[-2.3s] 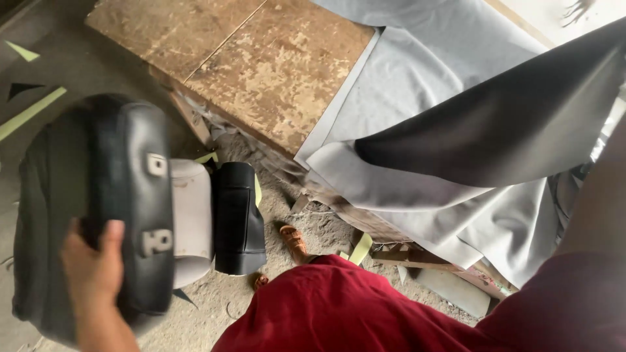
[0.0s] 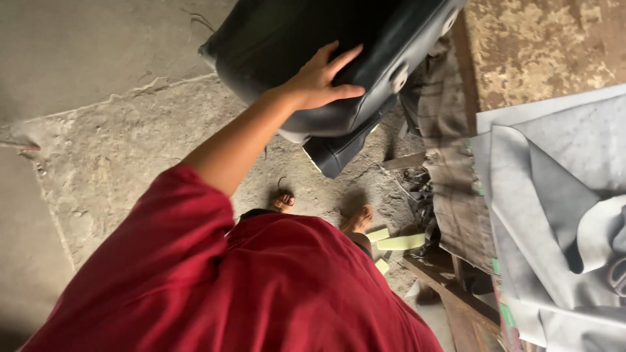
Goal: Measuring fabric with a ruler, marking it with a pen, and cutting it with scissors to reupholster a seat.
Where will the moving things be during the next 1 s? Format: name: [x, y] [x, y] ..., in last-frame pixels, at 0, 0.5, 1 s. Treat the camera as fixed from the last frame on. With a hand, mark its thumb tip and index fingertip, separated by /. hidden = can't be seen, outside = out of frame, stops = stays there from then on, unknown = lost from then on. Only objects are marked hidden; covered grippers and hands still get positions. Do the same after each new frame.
car seat with black backrest and grey cushion: [318, 64] [234, 26] outside
left hand: [356, 89]/[356, 50] outside outside

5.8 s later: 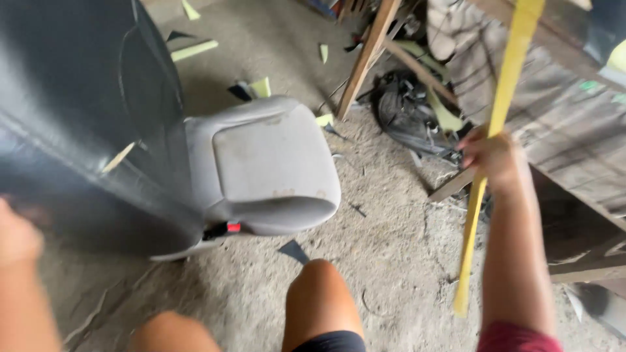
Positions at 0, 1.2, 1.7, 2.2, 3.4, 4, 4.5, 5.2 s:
car seat with black backrest and grey cushion: hidden [164, 179] [129, 176] [153, 197] stops
long yellow ruler: [494, 137] hidden hidden [288, 321] [310, 206] [308, 209] [251, 163] [20, 151]

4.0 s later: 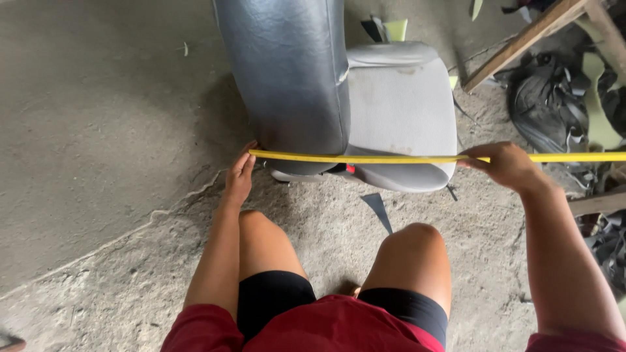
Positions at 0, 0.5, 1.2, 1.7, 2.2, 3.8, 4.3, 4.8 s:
long yellow ruler: [460, 158] [449, 86] [252, 9] [295, 48] [321, 43] [237, 100] outside outside
left hand: [253, 156]/[256, 143] [261, 178]/[274, 176] [284, 202]/[289, 197] [290, 195]/[289, 198] [281, 187]/[294, 179] [290, 206]/[298, 199] unknown
right hand: [459, 164]/[461, 158] [445, 106]/[451, 93] outside outside unknown

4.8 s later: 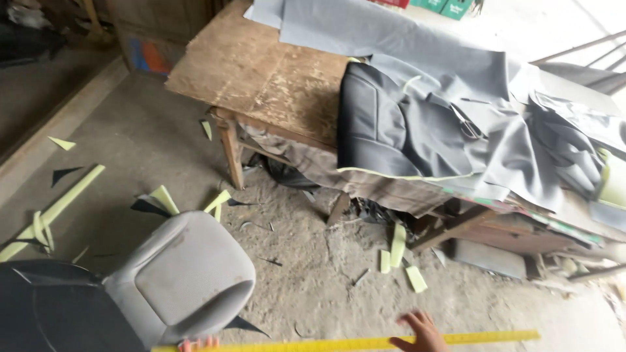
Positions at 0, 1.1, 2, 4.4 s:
long yellow ruler: [347, 344] [525, 135] hidden hidden
grey vinyl sheet with black face: [494, 142] [494, 142] [494, 142] [444, 127]
black stitched seat cover: [401, 127] [400, 128] [546, 69] [546, 69]
left hand: [185, 317]/[197, 321] [371, 102]/[352, 109] [514, 120]/[504, 114] [361, 133]/[351, 125]
right hand: [389, 348]/[392, 317] [511, 176]/[510, 181] unknown

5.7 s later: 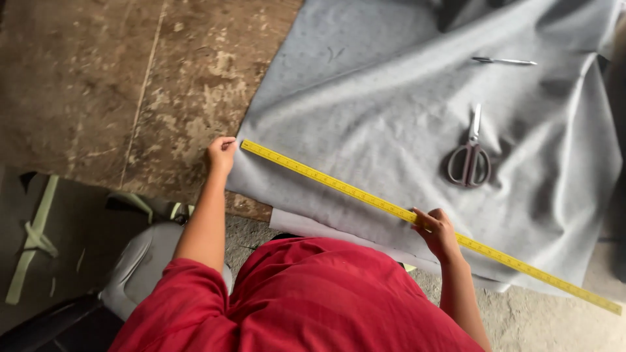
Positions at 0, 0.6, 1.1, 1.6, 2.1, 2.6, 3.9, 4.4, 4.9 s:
long yellow ruler: [421, 221] [401, 207] [393, 193] [394, 198] [399, 198] [407, 184] [414, 204] [416, 175] [445, 159]
black pen: [505, 62] [505, 62] [515, 67] [396, 153] [345, 181] [364, 188] [386, 217] [433, 210] [464, 197]
grey vinyl sheet with black face: [421, 137] [409, 113] [409, 113] [409, 113] [409, 113] [409, 113] [409, 113] [409, 113] [420, 115]
left hand: [237, 137]/[235, 133] [237, 143]/[232, 132] [239, 137]/[237, 134] [239, 140]/[239, 139] [239, 140]/[239, 138] [238, 102]/[238, 102] [260, 123]/[262, 117] [254, 157]/[241, 138] [252, 148]/[242, 141]
right hand: [412, 226]/[412, 208] [435, 172]/[438, 160] [502, 74]/[505, 53] [388, 122]/[379, 138] [323, 162]/[325, 162] [351, 160]/[352, 153] [354, 200]/[374, 182] [423, 188]/[422, 177] [451, 171]/[459, 159]

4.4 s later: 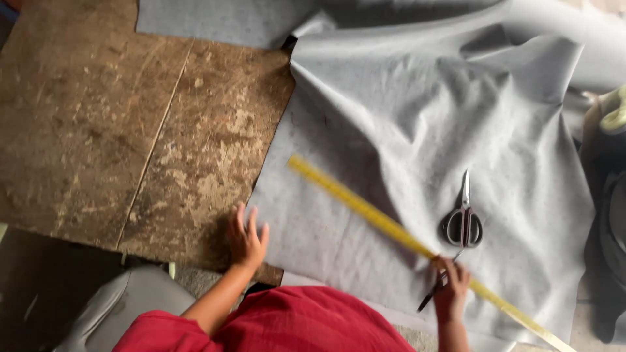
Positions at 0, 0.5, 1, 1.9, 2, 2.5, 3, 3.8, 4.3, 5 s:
long yellow ruler: [430, 254] [459, 241] [460, 199] [440, 129] [434, 127] [429, 126] [427, 127] [435, 150] [435, 150] [384, 170]
black pen: [440, 282] [474, 276] [466, 206] [417, 125] [402, 117] [379, 104] [378, 105] [436, 144] [435, 151] [359, 331]
grey vinyl sheet with black face: [421, 181] [431, 194] [413, 188] [403, 159] [403, 159] [403, 159] [403, 159] [409, 162] [412, 175] [412, 175]
left hand: [269, 228]/[258, 210] [266, 217]/[256, 210] [241, 245]/[222, 229] [277, 105]/[271, 92] [275, 108]/[267, 95] [273, 108]/[265, 94] [273, 106]/[264, 90] [310, 1]/[308, 6] [271, 42]/[261, 20] [302, 237]/[309, 214]
right hand: [438, 268]/[438, 258] [464, 254]/[472, 244] [455, 201]/[457, 190] [404, 117]/[406, 110] [391, 111]/[390, 107] [363, 112]/[360, 112] [361, 112]/[358, 113] [438, 154]/[443, 141] [439, 158]/[440, 144] [359, 293]/[375, 284]

